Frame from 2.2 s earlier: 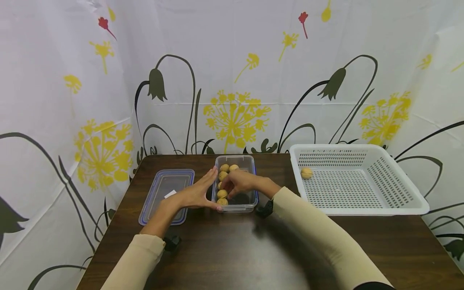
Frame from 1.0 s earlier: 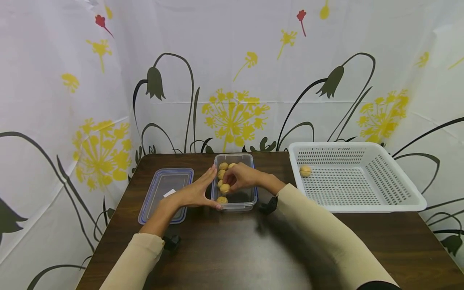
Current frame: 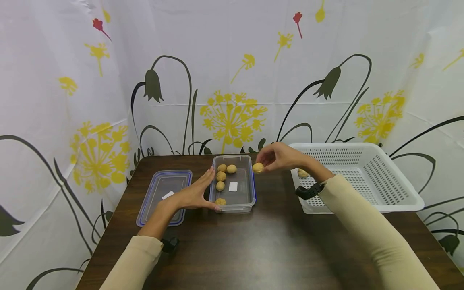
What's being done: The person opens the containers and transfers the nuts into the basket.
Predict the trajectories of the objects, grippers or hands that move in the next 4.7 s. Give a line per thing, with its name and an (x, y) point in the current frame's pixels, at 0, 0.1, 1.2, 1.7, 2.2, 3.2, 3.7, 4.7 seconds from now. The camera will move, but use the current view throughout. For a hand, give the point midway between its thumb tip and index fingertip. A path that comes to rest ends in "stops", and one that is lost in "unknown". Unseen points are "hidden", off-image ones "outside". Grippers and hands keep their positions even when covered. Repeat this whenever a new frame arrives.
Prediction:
light brown walnut: (258, 168) (262, 165) (314, 161) (317, 170) stops
right hand: (251, 168) (254, 166) (305, 163) (308, 172) (307, 172) (307, 163) (291, 157) (240, 173)

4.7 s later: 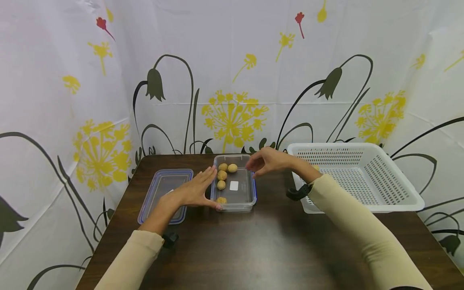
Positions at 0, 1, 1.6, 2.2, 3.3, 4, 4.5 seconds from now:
light brown walnut: (222, 201) (222, 201) (222, 201) (223, 198) (244, 177) (276, 160) (302, 154)
right hand: (242, 172) (218, 198) (214, 201) (215, 199) (235, 177) (266, 161) (293, 156)

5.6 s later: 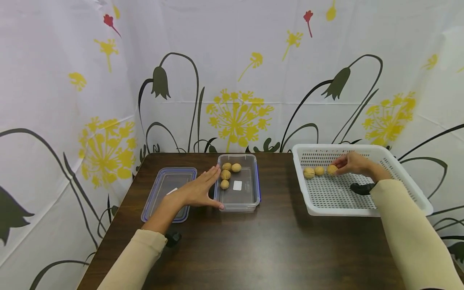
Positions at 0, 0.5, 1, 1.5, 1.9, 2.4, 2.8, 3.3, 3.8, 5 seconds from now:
right hand: (322, 170) (321, 173) (319, 171) (319, 165) (312, 161) (299, 157) (284, 157) (260, 163) (239, 171) (220, 185)

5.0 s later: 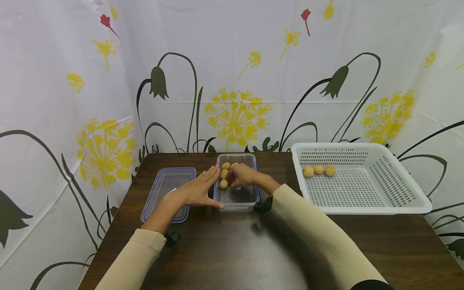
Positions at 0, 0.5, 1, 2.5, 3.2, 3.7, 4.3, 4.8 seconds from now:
light brown walnut: (224, 184) (223, 187) (223, 189) (243, 179) (268, 171) (298, 162) (327, 159) (342, 167)
right hand: (219, 185) (217, 188) (216, 191) (234, 180) (259, 173) (288, 164) (316, 162) (331, 169)

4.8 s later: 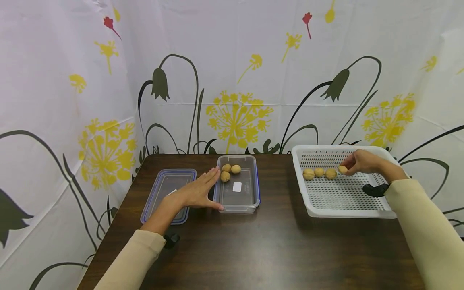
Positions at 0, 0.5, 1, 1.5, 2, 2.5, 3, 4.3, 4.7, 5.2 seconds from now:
right hand: (332, 172) (331, 177) (331, 177) (325, 167) (309, 157) (286, 154) (260, 158) (222, 174) (220, 178) (220, 179)

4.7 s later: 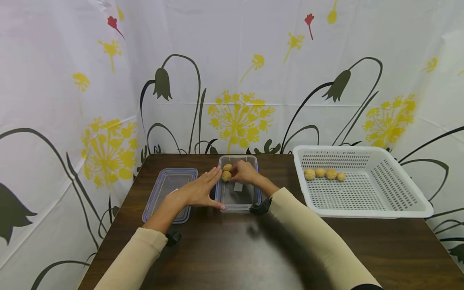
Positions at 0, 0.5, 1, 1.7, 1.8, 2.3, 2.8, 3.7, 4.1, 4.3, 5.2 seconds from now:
light brown walnut: (226, 176) (226, 176) (227, 181) (229, 180) (230, 180) (236, 175) (251, 172) (302, 164) (316, 169) (320, 173) (321, 184)
right hand: (222, 177) (221, 179) (219, 181) (221, 181) (222, 181) (228, 175) (242, 172) (293, 165) (305, 171) (310, 175) (311, 185)

